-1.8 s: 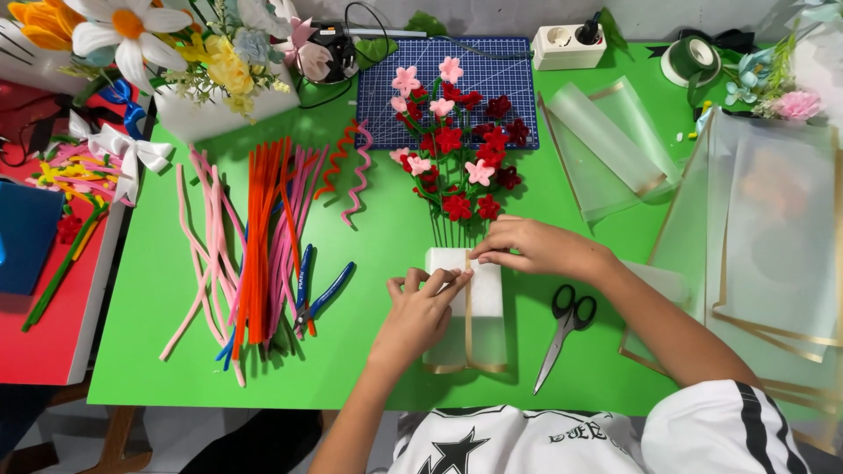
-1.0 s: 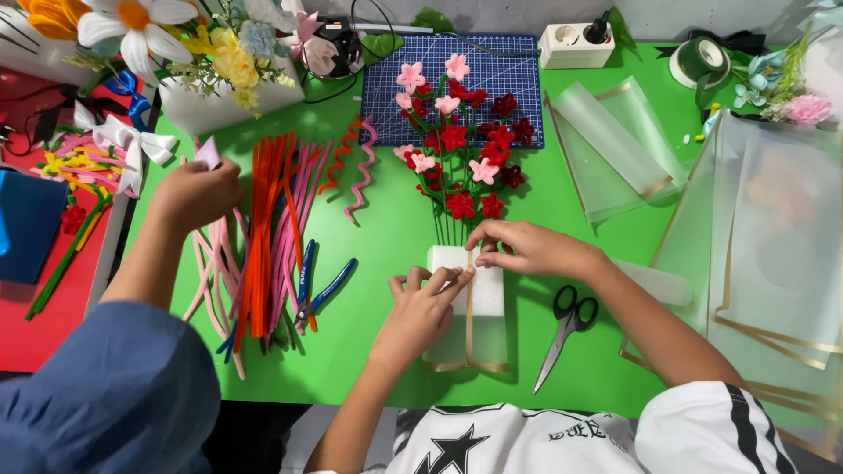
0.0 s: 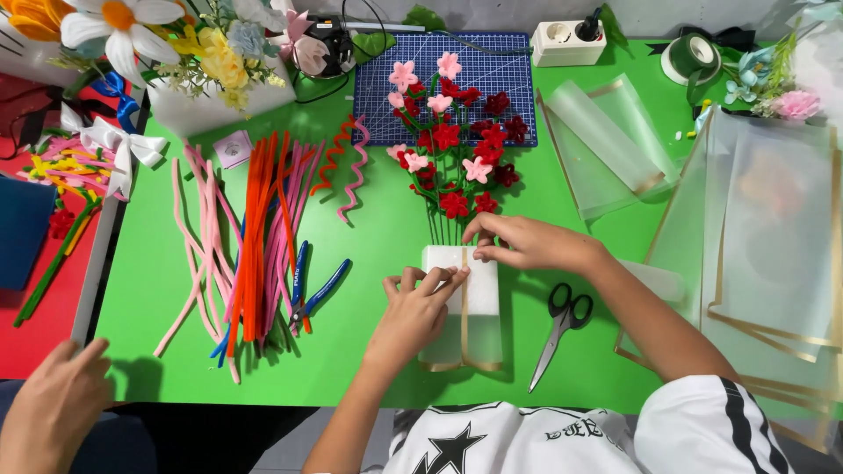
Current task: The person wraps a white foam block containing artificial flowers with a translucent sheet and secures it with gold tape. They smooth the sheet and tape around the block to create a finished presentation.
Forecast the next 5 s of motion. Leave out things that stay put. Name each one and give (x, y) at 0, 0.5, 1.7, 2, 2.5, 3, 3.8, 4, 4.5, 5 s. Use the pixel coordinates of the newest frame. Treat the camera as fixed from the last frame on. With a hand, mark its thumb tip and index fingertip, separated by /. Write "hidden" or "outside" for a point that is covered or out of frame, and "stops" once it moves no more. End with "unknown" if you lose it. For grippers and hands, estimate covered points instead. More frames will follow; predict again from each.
left hand: (436, 305)/(462, 275) (436, 305)/(462, 275) (437, 306)/(461, 276) (437, 306)/(462, 275) (437, 305)/(460, 276) (434, 303)/(462, 273) (431, 304)/(462, 273) (432, 304)/(461, 273) (431, 306)/(463, 273) (415, 297)/(431, 258)
right hand: (477, 255)/(471, 243) (469, 258)/(465, 246) (464, 259)/(467, 250) (466, 256)/(466, 249) (462, 259)/(463, 247) (461, 259)/(467, 245) (478, 262)/(482, 239) (487, 263)/(490, 237) (502, 250)/(498, 231) (487, 307)/(474, 270)

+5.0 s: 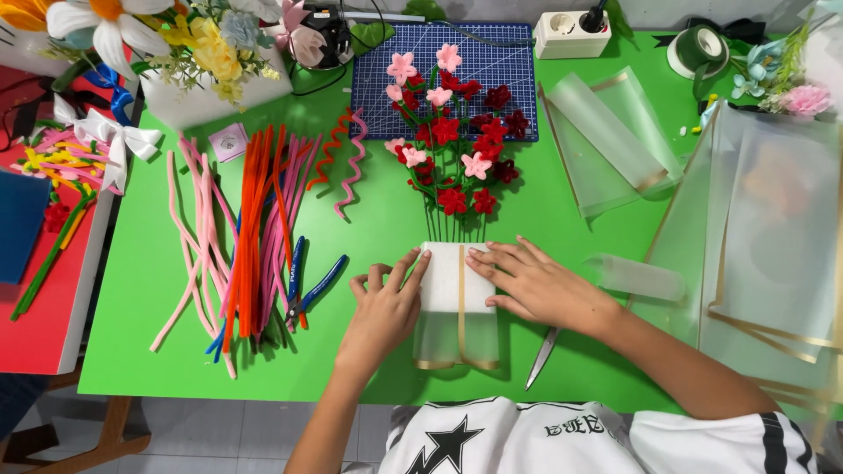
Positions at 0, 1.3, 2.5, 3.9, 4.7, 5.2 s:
left hand: (411, 295)/(428, 256) (445, 303)/(452, 257) (446, 351)/(451, 304) (437, 344)/(446, 330) (460, 316)/(457, 303) (459, 315)/(464, 304)
right hand: (484, 306)/(471, 268) (480, 332)/(458, 277) (470, 360)/(474, 356) (468, 367)/(471, 351) (478, 348)/(473, 341) (471, 352)/(471, 346)

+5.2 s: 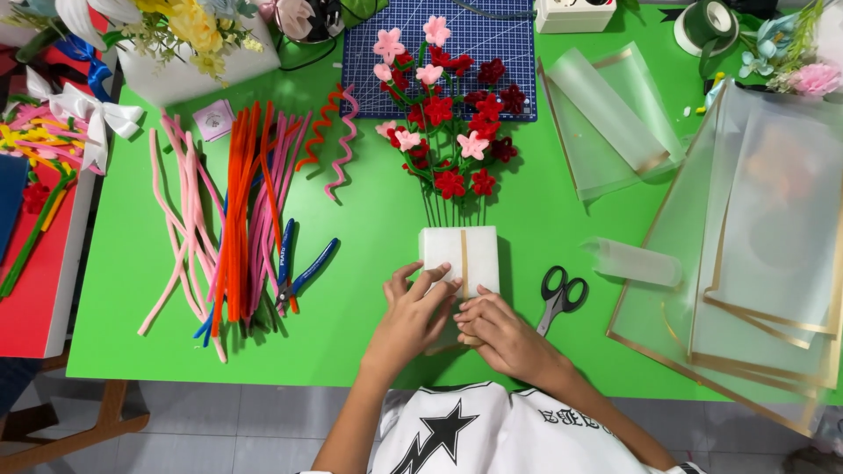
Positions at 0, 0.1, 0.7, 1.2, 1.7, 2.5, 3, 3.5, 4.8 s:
left hand: (450, 302)/(455, 291) (449, 304)/(456, 292) (442, 311)/(460, 280) (435, 310)/(456, 281) (438, 296)/(449, 272) (435, 307)/(457, 270) (443, 309)/(458, 281) (435, 255)/(459, 233) (436, 311)/(455, 300)
right hand: (462, 340)/(462, 334) (461, 340)/(462, 333) (446, 382)/(442, 361) (479, 278)/(474, 269) (475, 300)/(462, 261) (467, 320)/(469, 258) (462, 324)/(455, 270) (460, 323)/(453, 270) (470, 312)/(464, 278)

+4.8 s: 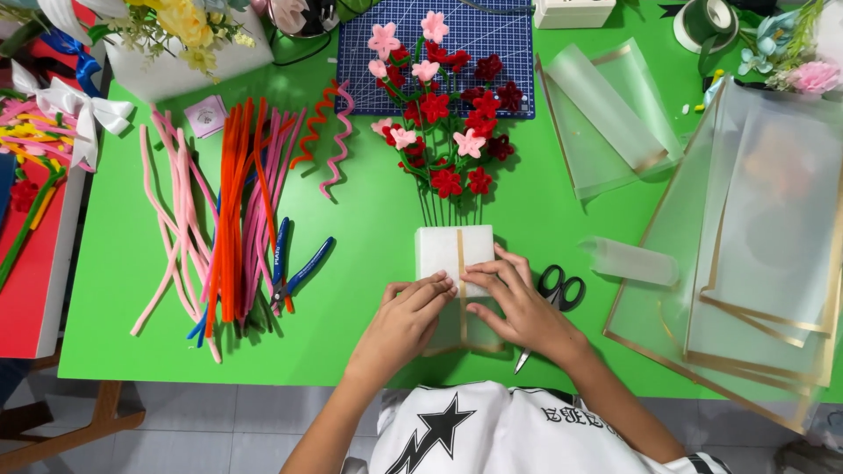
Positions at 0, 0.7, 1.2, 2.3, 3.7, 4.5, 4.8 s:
white foam block with red and pink flowers: (456, 253) (457, 255) (458, 258) (455, 260) (474, 261) (479, 259) (495, 254)
translucent wrapping sheet with gold edge: (460, 304) (458, 306) (458, 307) (455, 312) (476, 314) (488, 310) (512, 303)
left hand: (434, 310)/(454, 300) (432, 338)/(456, 296) (445, 348)/(451, 337) (432, 306)/(416, 244) (436, 246)/(448, 239) (461, 238)/(469, 234) (481, 231)/(489, 227)
right hand: (469, 312)/(463, 277) (478, 339)/(464, 299) (469, 347)/(452, 312) (480, 275)/(469, 232) (489, 365)/(483, 324) (524, 320)/(514, 290) (554, 299)/(558, 291)

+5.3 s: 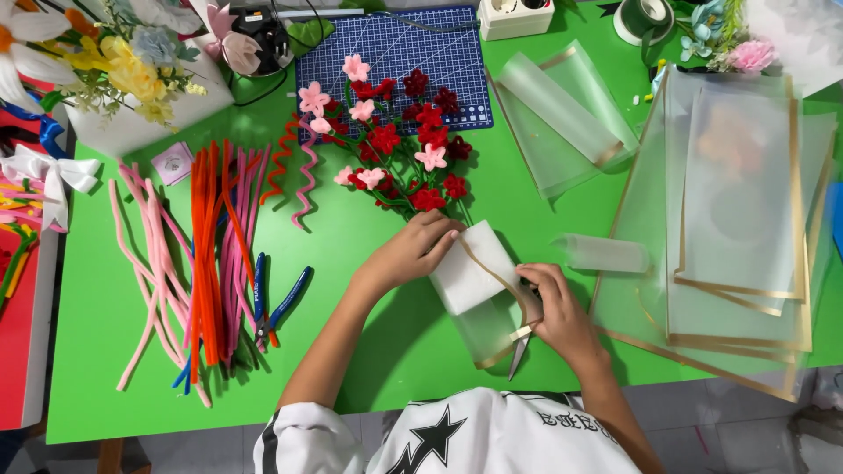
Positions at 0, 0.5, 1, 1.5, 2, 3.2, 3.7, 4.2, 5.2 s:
translucent wrapping sheet with gold edge: (490, 307) (481, 310) (475, 315) (473, 318) (477, 317) (472, 316) (471, 319) stops
left hand: (457, 233)/(464, 232) (453, 243)/(463, 240) (423, 258)/(425, 247) (423, 262)/(424, 254) (452, 320)/(455, 293) (459, 328)/(474, 302) (454, 313)/(468, 290) (448, 315)/(473, 301) (443, 339)/(472, 302)
right hand: (523, 291)/(518, 277) (516, 296)/(507, 289) (513, 304)/(500, 289) (513, 333)/(484, 317) (527, 327)/(505, 295) (484, 355)/(464, 335) (489, 361)/(466, 347) (485, 366)/(463, 353) (509, 315)/(491, 281)

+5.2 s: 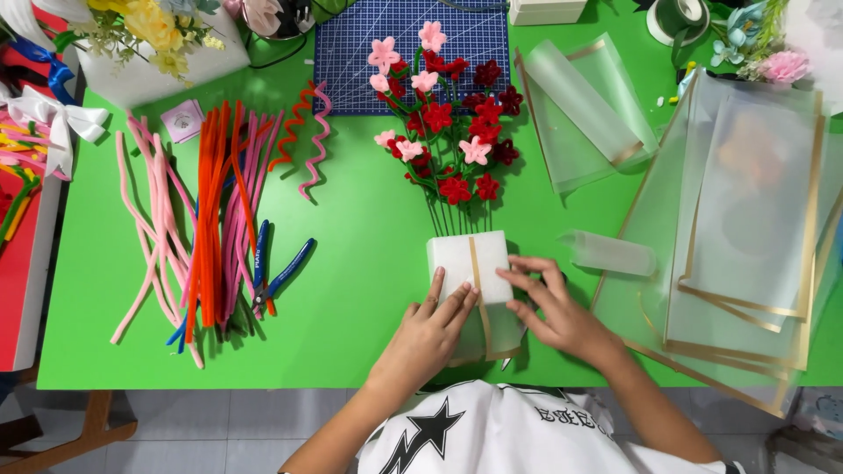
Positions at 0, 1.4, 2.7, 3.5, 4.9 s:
left hand: (443, 324)/(475, 290) (471, 304)/(482, 270) (470, 303)/(480, 268) (474, 303)/(482, 270) (425, 249)/(424, 241)
right hand: (512, 306)/(498, 271) (478, 249)/(466, 237) (471, 250)/(471, 235) (474, 243)/(473, 233) (469, 241)/(477, 232)

